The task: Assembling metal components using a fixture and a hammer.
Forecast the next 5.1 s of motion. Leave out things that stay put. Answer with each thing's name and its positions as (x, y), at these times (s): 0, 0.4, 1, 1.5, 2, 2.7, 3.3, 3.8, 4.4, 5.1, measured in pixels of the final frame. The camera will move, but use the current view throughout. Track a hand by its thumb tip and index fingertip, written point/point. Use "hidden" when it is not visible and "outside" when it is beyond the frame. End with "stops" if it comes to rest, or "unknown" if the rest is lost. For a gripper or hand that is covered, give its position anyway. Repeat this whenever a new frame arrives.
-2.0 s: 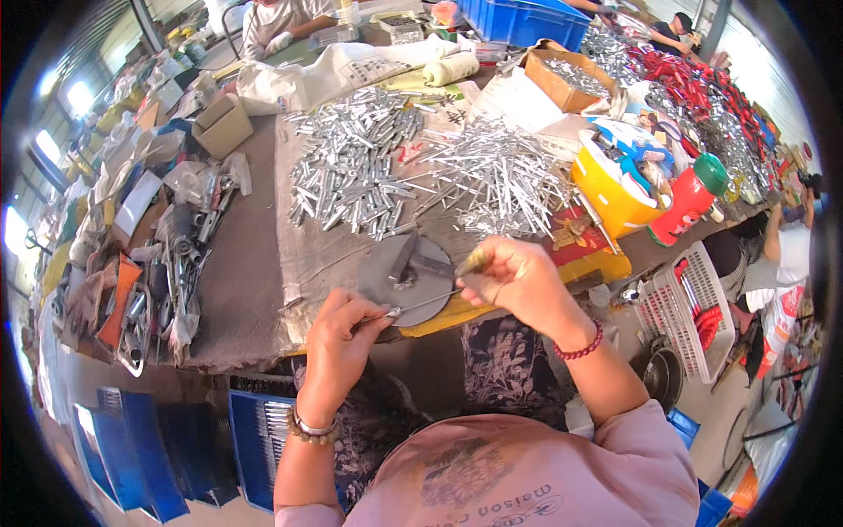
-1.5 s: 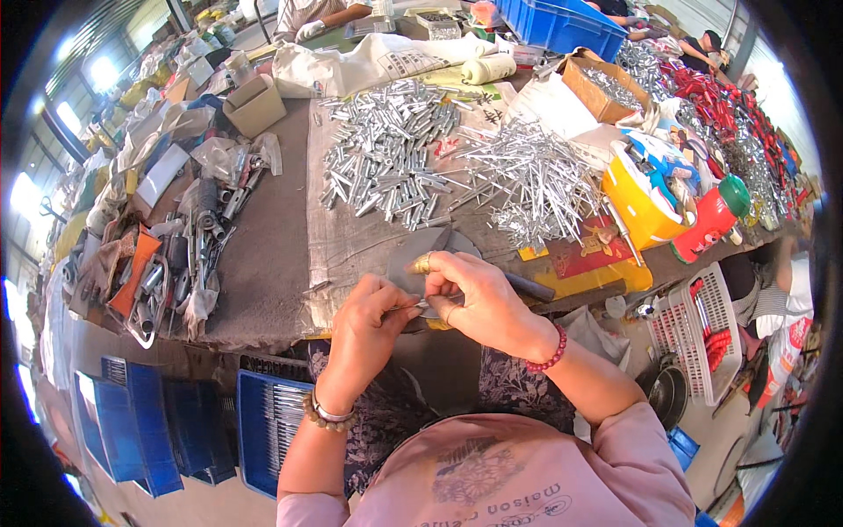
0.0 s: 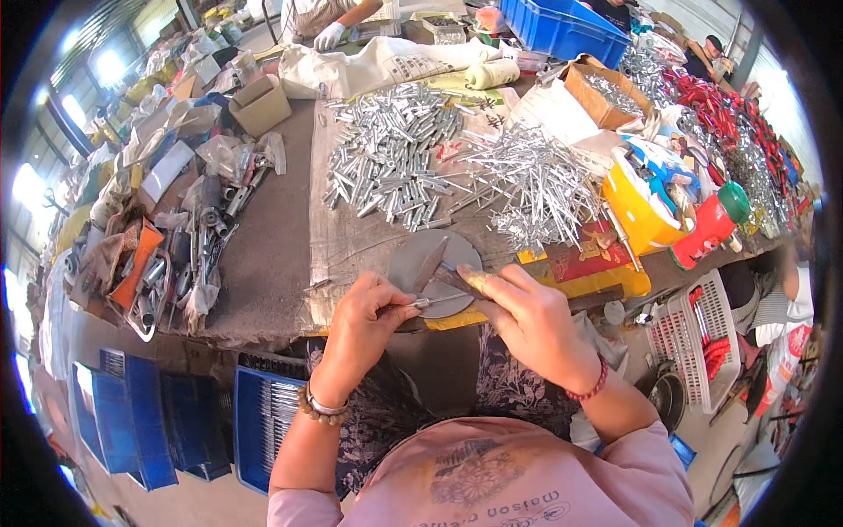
hammer with dark handle: (464, 283) (473, 261) stops
metal socket with thin rod: (435, 300) (430, 308) (423, 323) (285, 378) (285, 419) hidden hidden hidden hidden hidden
short metal socket: hidden hidden hidden hidden hidden hidden hidden (375, 263) (409, 298) (412, 301)
left hand: (411, 314)/(406, 302) (411, 314)/(408, 299) (411, 328)/(390, 296) (292, 385)/(277, 375) (281, 419)/(273, 420) (257, 315)/(256, 310) (428, 225)/(421, 221) (374, 272)/(365, 265) (411, 307)/(405, 297) (407, 309)/(405, 296)
right hand: (490, 307)/(465, 277) (475, 325)/(475, 315) (442, 374)/(442, 356) (476, 298)/(470, 278) (484, 294)/(477, 275) (458, 312)/(445, 295) (450, 307)/(440, 298) (476, 242)/(474, 231) (470, 239)/(469, 235) (465, 303)/(465, 304)

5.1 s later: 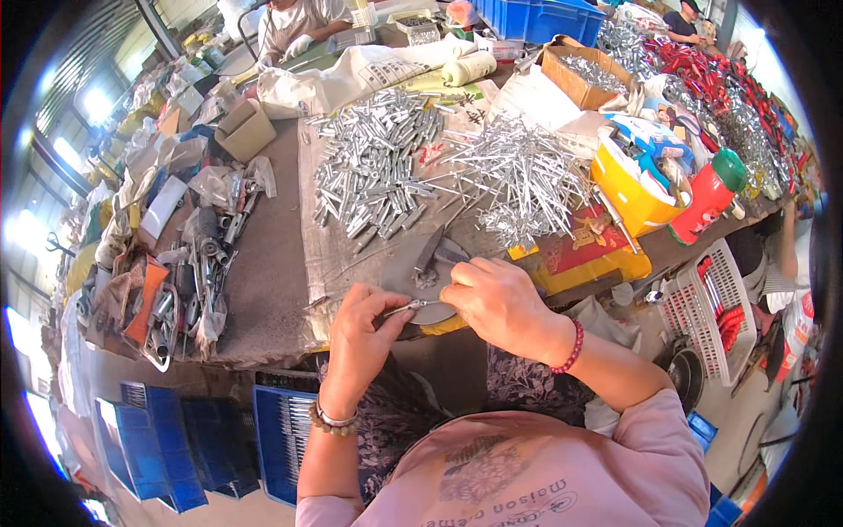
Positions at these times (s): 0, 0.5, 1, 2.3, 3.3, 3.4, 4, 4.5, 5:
hammer with dark handle: (448, 256) (448, 256) (448, 256) (448, 256) (448, 256) (448, 256) (448, 256) (454, 264) (447, 291)
right hand: (460, 305)/(459, 305) (453, 308)/(446, 305) (540, 253)/(539, 247) (524, 260)/(531, 251) (403, 302)/(379, 280) (419, 282)/(398, 250) (425, 295)/(405, 269) (464, 279)/(449, 251) (487, 315)/(450, 292)

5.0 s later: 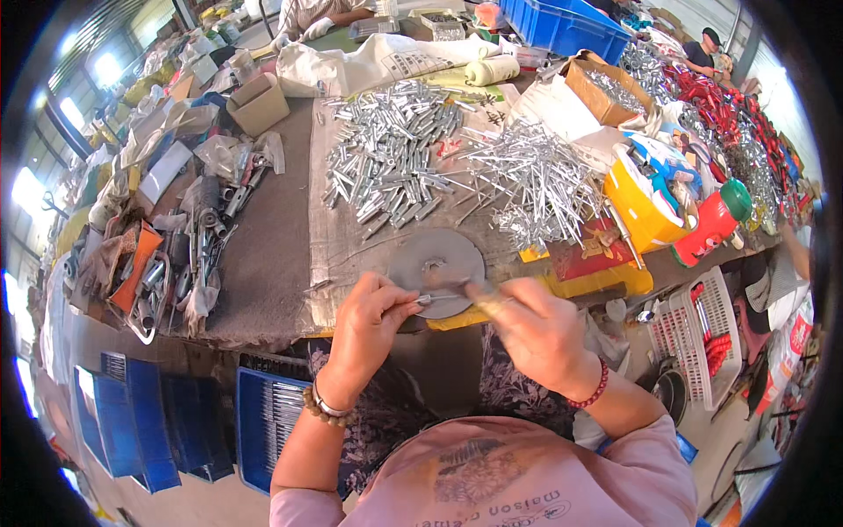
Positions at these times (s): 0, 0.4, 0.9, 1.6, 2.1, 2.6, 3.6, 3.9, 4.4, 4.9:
hammer with dark handle: (458, 286) (464, 273) (490, 256) stops
short metal socket: (421, 300) (420, 299) (421, 302) (381, 327) (282, 435) hidden hidden hidden hidden hidden
thin metal rod: (448, 296) (450, 291) (447, 328) (405, 367) (298, 435) hidden hidden hidden hidden hidden
short metal socket: hidden hidden hidden hidden hidden hidden (356, 230) (405, 289) (411, 288) (412, 298)
left hand: (412, 310)/(410, 296) (413, 309)/(408, 298) (408, 311)/(407, 290) (383, 346)/(355, 316) (292, 430)/(280, 430) (275, 417)/(266, 422) (359, 245)/(358, 225) (391, 301)/(390, 277) (405, 298)/(405, 286) (404, 306)/(402, 296)
right hand: (496, 314)/(464, 286) (482, 291)/(462, 259) (464, 345)/(465, 324) (441, 374)/(430, 340) (477, 298)/(472, 271) (473, 304)/(471, 282) (551, 240)/(551, 229) (529, 223)/(534, 219) (544, 226)/(549, 220) (537, 255)/(539, 250)

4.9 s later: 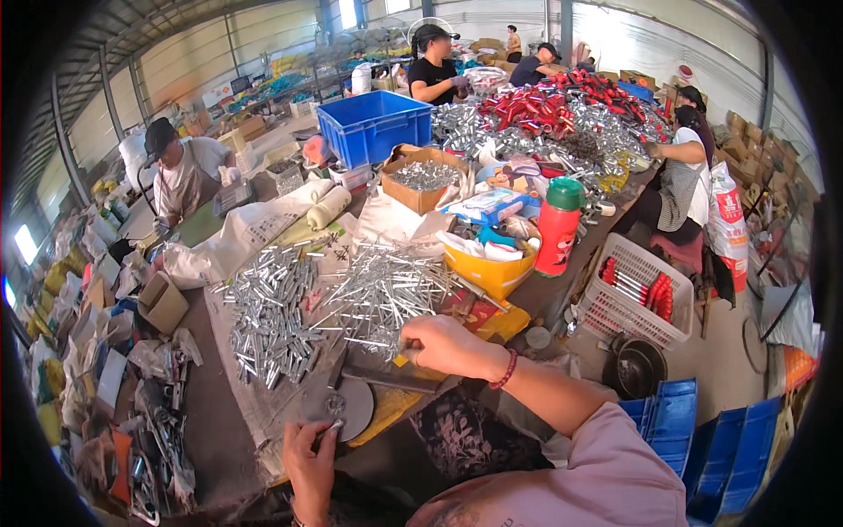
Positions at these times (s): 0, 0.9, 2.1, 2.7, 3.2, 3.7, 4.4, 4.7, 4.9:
thin metal rod: hidden (351, 420) (365, 406) (348, 418) hidden hidden hidden hidden hidden
right hand: (412, 350)/(412, 345) (376, 412)/(366, 413) (419, 343)/(415, 339) (358, 399)/(351, 392) (335, 425)/(312, 406) (342, 427)/(336, 419) (373, 392)/(358, 376) (363, 411)/(355, 404) (357, 409)/(350, 400)

